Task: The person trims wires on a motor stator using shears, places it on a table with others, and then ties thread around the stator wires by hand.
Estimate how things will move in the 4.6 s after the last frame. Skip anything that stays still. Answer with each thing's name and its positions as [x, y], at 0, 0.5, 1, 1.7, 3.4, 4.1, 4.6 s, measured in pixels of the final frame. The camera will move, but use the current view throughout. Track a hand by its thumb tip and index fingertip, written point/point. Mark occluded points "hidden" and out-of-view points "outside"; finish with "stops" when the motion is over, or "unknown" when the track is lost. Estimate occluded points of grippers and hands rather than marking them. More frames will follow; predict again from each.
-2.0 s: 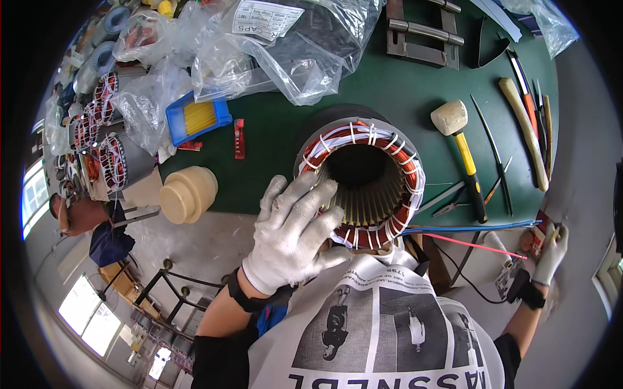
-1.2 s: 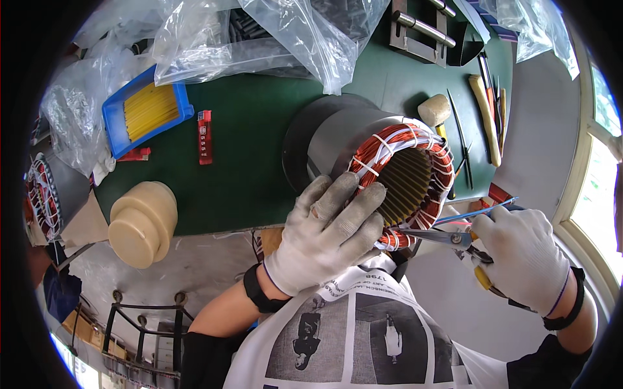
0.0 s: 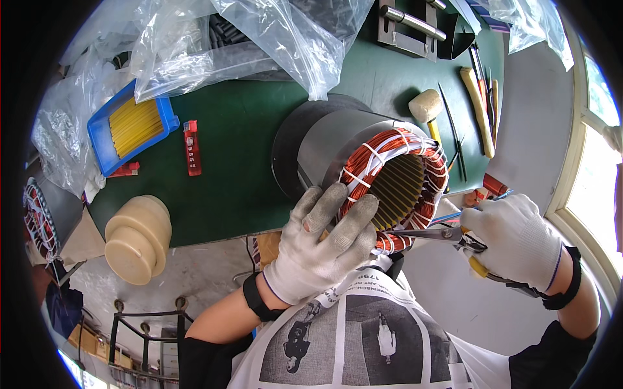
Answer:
motor stator with copper windings and lead wires: [374, 178] [374, 179] [374, 179] [376, 171] [309, 147] [326, 143] [324, 141]
shears with yellow and blue handles: [456, 235] [454, 239] [519, 201] [468, 141] stops
thin flat metal strip: [424, 175] [424, 175] [424, 175] [424, 175] [426, 161] stops
right hand: [475, 248]/[475, 228] [472, 252]/[473, 233] [507, 205]/[503, 198] [401, 183]/[391, 180] [413, 164]/[425, 159] [410, 162]/[408, 157] [375, 150]/[374, 147]

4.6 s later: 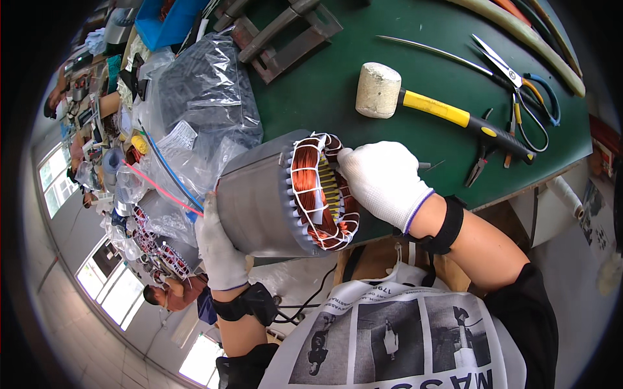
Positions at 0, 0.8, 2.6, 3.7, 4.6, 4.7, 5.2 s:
motor stator with copper windings and lead wires: [284, 196] [292, 212] [324, 229] [360, 216] [353, 173] [353, 171] [351, 178]
thin flat metal strip: [421, 166] [427, 189] [230, 263] [246, 233] hidden hidden hidden
left hand: [207, 192]/[231, 186] [240, 236]/[228, 224] [243, 263]/[250, 254] [268, 225]/[275, 219] [288, 205]/[297, 203] [292, 196]/[299, 196] [288, 198]/[293, 196]
right hand: [354, 174]/[356, 170] [362, 205]/[367, 201] [343, 220]/[349, 203] [382, 201]/[380, 183] [365, 182]/[384, 133] [366, 173]/[380, 136] [371, 155]/[369, 154]

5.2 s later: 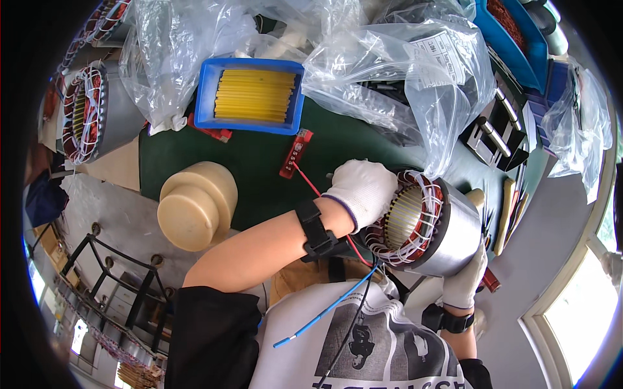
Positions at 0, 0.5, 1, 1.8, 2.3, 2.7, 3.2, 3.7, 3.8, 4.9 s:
motor stator with copper windings and lead wires: [424, 224] [424, 223] [424, 222] [422, 222] [422, 222] [437, 217] [425, 223] stops
thin flat metal strip: hidden hidden hidden hidden hidden [437, 206] [368, 193] [320, 186] [322, 181] [320, 179]
left hand: [376, 196]/[373, 196] [375, 198]/[368, 199] [368, 207]/[365, 204] [370, 214]/[362, 213] [370, 216]/[365, 214] [425, 221]/[419, 221] [383, 251]/[383, 248] [370, 199]/[366, 197] stops
right hand: [479, 240]/[464, 231] [481, 239]/[466, 230] [480, 240]/[468, 229] [479, 241]/[468, 230] [481, 239]/[471, 227] [484, 220]/[468, 212] [482, 235]/[469, 223] [480, 229]/[467, 221] [475, 237]/[472, 223] [484, 226]/[467, 220]

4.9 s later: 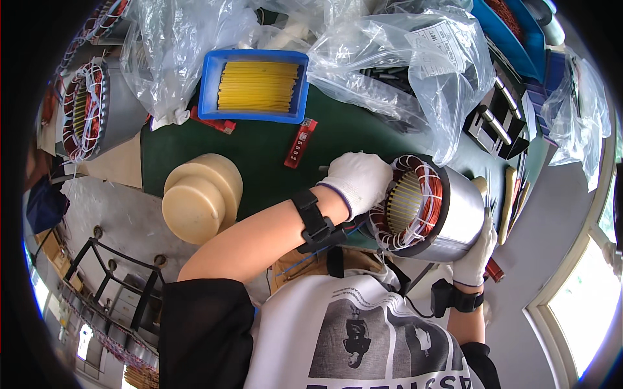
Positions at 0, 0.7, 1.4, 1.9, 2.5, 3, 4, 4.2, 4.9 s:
motor stator with copper windings and lead wires: [428, 207] [430, 206] [423, 218] [416, 230] [417, 230] [414, 228] [432, 198] stops
thin flat metal strip: [325, 168] [323, 175] [316, 192] [311, 204] [315, 198] [310, 203] [330, 171] [335, 165] [343, 150]
left hand: [377, 184]/[375, 182] [375, 189]/[369, 192] [367, 204]/[360, 205] [363, 216]/[354, 216] [366, 214]/[359, 214] [361, 210]/[354, 212] [383, 169]/[378, 169] [392, 174]/[382, 176] [394, 170]/[389, 171]
right hand: [489, 212]/[472, 207] [489, 214]/[476, 205] [479, 238]/[470, 225] [474, 227]/[461, 223] [475, 227]/[462, 221] [476, 226]/[461, 221] [475, 223]/[480, 204] [483, 221]/[484, 205] [493, 215]/[482, 203]

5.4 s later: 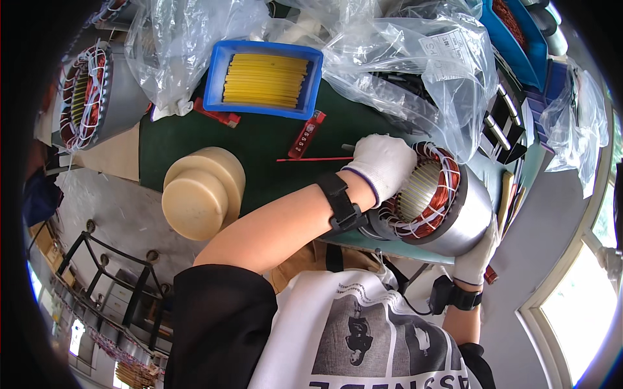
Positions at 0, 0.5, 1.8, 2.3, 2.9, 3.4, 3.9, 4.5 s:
motor stator with copper windings and lead wires: [434, 197] [431, 205] [416, 227] [420, 224] [421, 225] [424, 212] [417, 184] [413, 225]
thin flat metal strip: [349, 147] [332, 171] [321, 182] [323, 191] [316, 200] [447, 240] [445, 266] [443, 289]
left hand: [396, 168]/[391, 169] [391, 184]/[380, 187] [377, 199]/[367, 199] [378, 202]/[369, 205] [371, 212]/[360, 213] [434, 243]/[429, 244] [453, 276]/[458, 266] [460, 296]/[426, 289]
right hand: [491, 216]/[482, 202] [491, 214]/[481, 205] [474, 226]/[462, 216] [480, 226]/[466, 218] [481, 229]/[468, 219] [476, 223]/[463, 218] [464, 213]/[452, 196] [449, 221]/[442, 212]

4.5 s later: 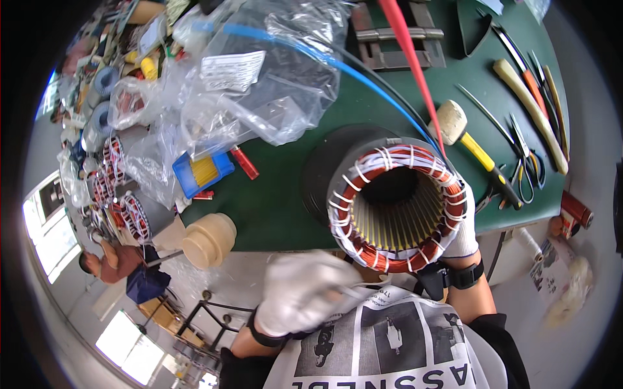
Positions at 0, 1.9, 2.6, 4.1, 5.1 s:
motor stator with copper windings and lead wires: [394, 204] [376, 231] [267, 326] [188, 345] [194, 372]
thin flat metal strip: [366, 286] [244, 218] hidden hidden hidden
left hand: [345, 298]/[344, 288] [314, 230]/[314, 208] [270, 340]/[269, 333] [195, 354]/[194, 350] [205, 376]/[206, 375]
right hand: [442, 176]/[431, 169] [402, 203]/[369, 203] [255, 319]/[260, 318] [180, 339]/[184, 341] [195, 376]/[197, 376]

